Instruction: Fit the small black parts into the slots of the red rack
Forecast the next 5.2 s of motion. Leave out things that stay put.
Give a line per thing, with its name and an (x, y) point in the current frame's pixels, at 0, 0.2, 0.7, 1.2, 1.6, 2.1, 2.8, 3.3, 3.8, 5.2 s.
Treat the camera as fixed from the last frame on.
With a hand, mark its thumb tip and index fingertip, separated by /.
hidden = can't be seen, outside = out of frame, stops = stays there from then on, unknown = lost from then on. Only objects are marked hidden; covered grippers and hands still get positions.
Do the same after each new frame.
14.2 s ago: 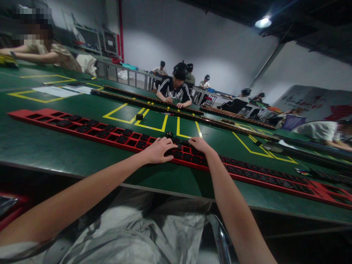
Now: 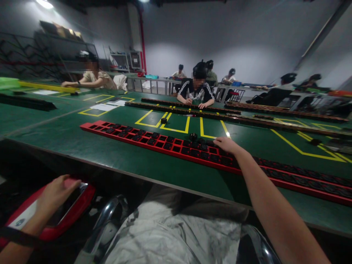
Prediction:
small black square part: (164, 121) (164, 121) (164, 121) (165, 119) (166, 124) (175, 129) (179, 138) (185, 140) (183, 138) (178, 139)

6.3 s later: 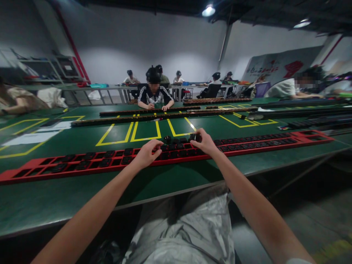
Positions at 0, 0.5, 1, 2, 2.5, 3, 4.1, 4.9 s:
small black square part: (196, 137) (189, 143) (192, 144) hidden hidden hidden hidden hidden
small black square part: hidden hidden (82, 159) (60, 159) (70, 158) hidden (147, 143) (152, 147)
left hand: (161, 150)/(164, 145) (158, 148)/(160, 145) (158, 149)/(160, 145) (70, 155)/(61, 156) (74, 155)/(65, 159) unknown
right hand: (191, 142)/(193, 134) (189, 145)/(185, 139) (191, 147)/(186, 139) (193, 145)/(186, 144) stops

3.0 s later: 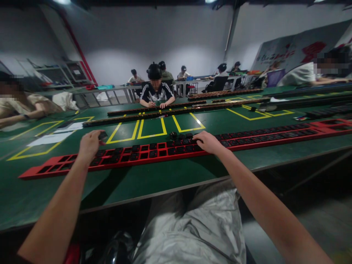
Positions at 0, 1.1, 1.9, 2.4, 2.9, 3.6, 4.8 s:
small black square part: hidden (152, 139) (157, 143) (158, 144) (159, 144) stops

